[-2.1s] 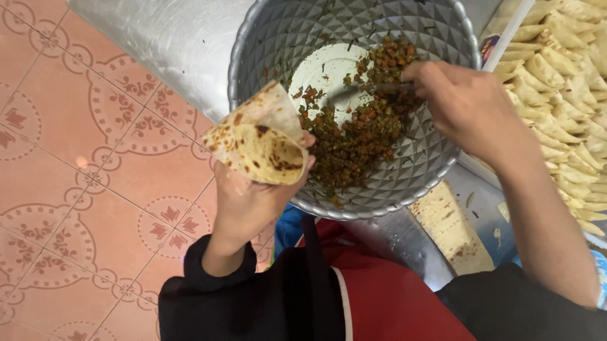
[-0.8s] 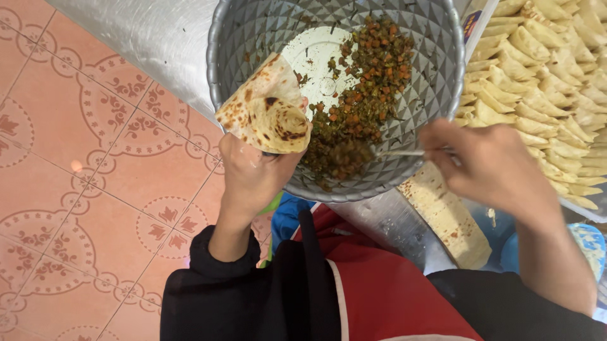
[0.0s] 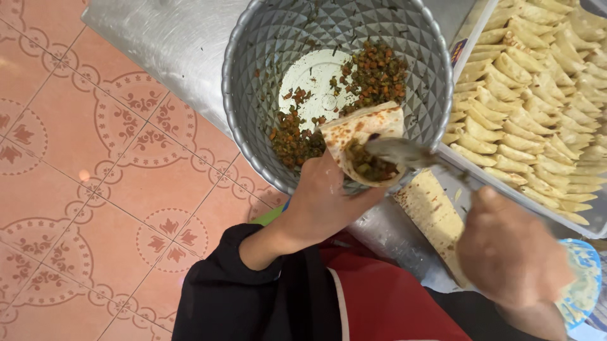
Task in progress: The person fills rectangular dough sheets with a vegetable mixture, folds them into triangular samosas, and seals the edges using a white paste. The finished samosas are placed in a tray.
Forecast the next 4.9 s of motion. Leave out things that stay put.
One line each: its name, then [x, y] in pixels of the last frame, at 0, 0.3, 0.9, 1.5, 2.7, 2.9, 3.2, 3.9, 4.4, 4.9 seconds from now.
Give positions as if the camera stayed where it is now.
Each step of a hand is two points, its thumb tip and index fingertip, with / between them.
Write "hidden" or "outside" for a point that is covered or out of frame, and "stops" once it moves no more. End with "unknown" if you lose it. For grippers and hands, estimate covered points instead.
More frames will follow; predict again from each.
metal spoon: [422, 157] [392, 147] [336, 127] stops
samosa dough wrapper: [366, 142] [350, 138] [420, 188] [451, 200] [484, 229] [496, 229] [479, 230] [493, 264] [480, 269] [499, 263]
left hand: [390, 187]/[378, 146] [363, 174]/[370, 149] [397, 189]/[407, 163] [444, 190]/[464, 171] [495, 252]/[498, 219] [495, 244]/[505, 232] [452, 251]/[472, 251] [494, 275]/[502, 269] [480, 284]/[475, 266] [483, 266]/[509, 252]
right hand: [482, 202]/[480, 209] [430, 169]/[435, 160] [441, 218]/[427, 181] [441, 221]/[445, 192] [484, 246]/[502, 231] [482, 253]/[507, 235] [491, 254]/[520, 225] [495, 271]/[531, 256] [485, 287]/[520, 258] [469, 270]/[519, 272]

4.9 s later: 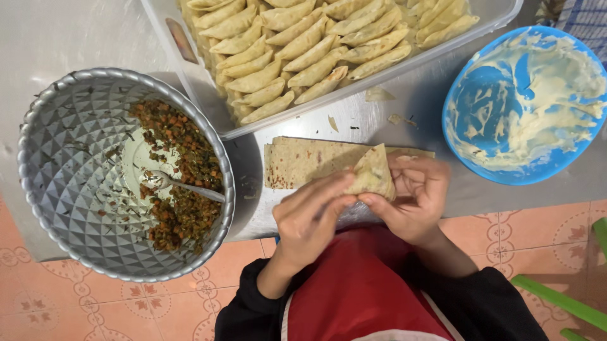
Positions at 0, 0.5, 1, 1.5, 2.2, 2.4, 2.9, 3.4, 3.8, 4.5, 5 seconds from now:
samosa dough wrapper: [372, 174] [376, 173] [399, 201] [399, 186] [394, 154] [393, 156] [396, 158] [388, 168] [386, 195] [380, 196] [374, 176]
left hand: [353, 195]/[348, 172] [375, 175]/[374, 140] [392, 215]/[413, 186] [401, 200]/[394, 171] [405, 178]/[393, 137] [402, 180]/[394, 139] [406, 190]/[393, 132] [389, 201]/[385, 143] [381, 223]/[396, 167] [372, 229]/[380, 167] [377, 215]/[366, 135]
right hand: [365, 196]/[404, 158] [367, 189]/[403, 154] [405, 221]/[396, 199] [559, 122]/[563, 86] [595, 132]/[574, 112] [547, 157]/[512, 142] [435, 154]/[386, 161] [477, 133]/[419, 131] [433, 141]/[411, 134] [418, 192]/[426, 199] [422, 189]/[427, 193]

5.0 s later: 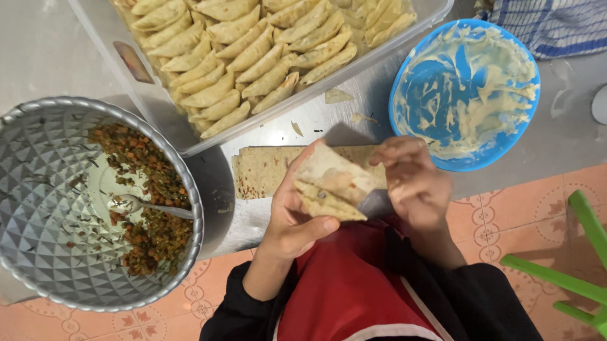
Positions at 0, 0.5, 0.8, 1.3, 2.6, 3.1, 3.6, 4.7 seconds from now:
samosa dough wrapper: [332, 184] [324, 159] [331, 172] [345, 183] [342, 202] [339, 93] outside hidden
samosa dough wrapper: [275, 170] [275, 170] [275, 170] [275, 170] [275, 170] [275, 170] [275, 170] [318, 195]
left hand: [337, 222]/[320, 144] [323, 181]/[287, 121] [346, 191]/[289, 144] [349, 195]/[357, 174] [329, 204]/[326, 194] [307, 186]/[309, 171] [292, 193]/[293, 185] [343, 204]/[327, 171]
right hand: [378, 191]/[380, 196] [357, 217]/[333, 211] [370, 185]/[398, 137] [374, 176]/[403, 148] [372, 195]/[374, 173] unknown

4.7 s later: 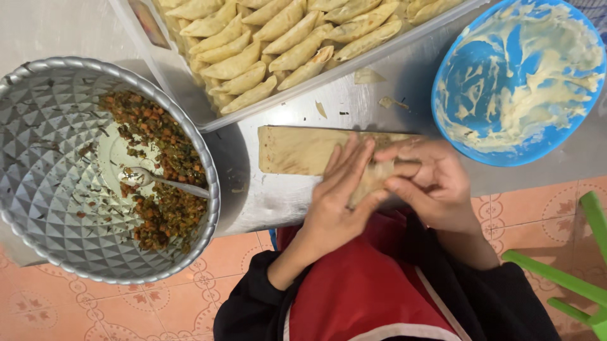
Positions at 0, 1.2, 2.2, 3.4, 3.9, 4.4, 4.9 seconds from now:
metal spoon: [166, 182] [166, 182] [166, 182] [136, 187] [132, 178] [179, 176] [149, 160]
samosa dough wrapper: [374, 180] [351, 188] [313, 176] outside outside outside outside
left hand: [378, 192]/[366, 155] [329, 197]/[351, 153] [302, 202]/[309, 171] [211, 278]/[182, 247] [75, 252]/[53, 251] [75, 249]/[51, 251] [137, 225]/[99, 222]
right hand: [394, 181]/[406, 149] [384, 168]/[403, 137] [372, 182]/[398, 158] [147, 193]/[123, 184] [140, 149]/[117, 162] [171, 161]/[166, 171] [154, 178]/[136, 170]

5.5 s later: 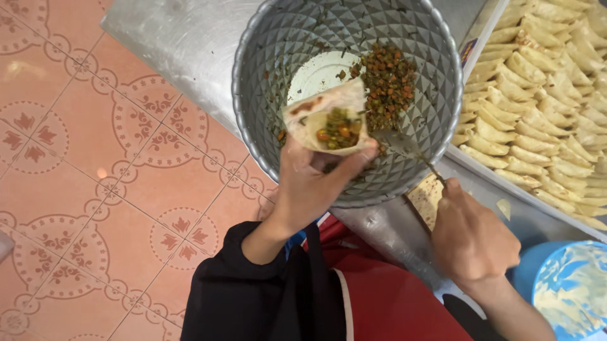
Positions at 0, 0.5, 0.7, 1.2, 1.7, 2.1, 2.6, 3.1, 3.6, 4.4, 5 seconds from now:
metal spoon: [420, 158] [393, 173] stops
samosa dough wrapper: [327, 118] [419, 176] [459, 212] [533, 257] [533, 257] [520, 248] [528, 246] [520, 290] [526, 272] [482, 268] [490, 260]
left hand: [369, 156]/[359, 120] [415, 215]/[424, 175] [437, 212]/[457, 186] [533, 268]/[562, 267] [539, 275]/[559, 247] [509, 276]/[527, 269] [534, 277]/[538, 253] [512, 288]/[520, 287] [507, 288]/[499, 272] [466, 280]/[476, 257] [478, 280]/[494, 250]
right hand: [446, 192]/[446, 186] [432, 216]/[435, 177] [477, 249]/[472, 213] [508, 268]/[512, 251] [539, 285]/[543, 262] [525, 272]/[550, 258] [516, 276]/[575, 266] [541, 281]/[565, 262] [508, 287]/[552, 286] [598, 298]/[585, 264] [577, 288]/[582, 278]

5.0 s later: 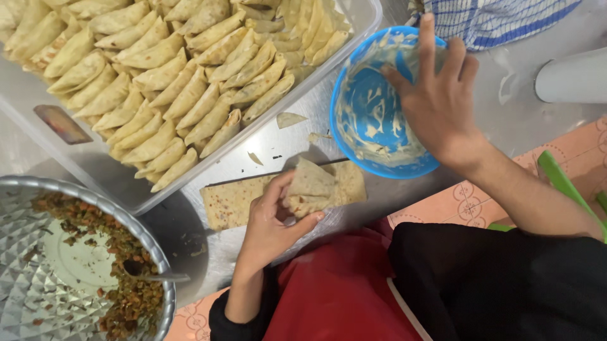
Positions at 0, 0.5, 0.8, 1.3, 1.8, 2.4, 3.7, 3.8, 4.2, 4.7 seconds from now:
samosa dough wrapper: [309, 188] [304, 178] [313, 181] [307, 210] [302, 206] [301, 218] [296, 197] [312, 200] [311, 209] [303, 228]
left hand: [320, 214]/[303, 175] [324, 200]/[309, 163] [330, 213]/[301, 157] [323, 241]/[305, 186] [315, 237]/[295, 181] [314, 254]/[300, 181] [304, 220]/[285, 179] [303, 220]/[301, 188] [310, 226]/[288, 193] [313, 242]/[317, 238]
right hand: [405, 79]/[399, 66] [427, 108]/[401, 114] [352, 159]/[296, 193] [381, 143]/[378, 111] [417, 135]/[421, 139] [372, 229]/[331, 198] [323, 208]/[334, 162] [326, 200]/[343, 158] [336, 206]/[355, 159] [342, 213]/[322, 164]

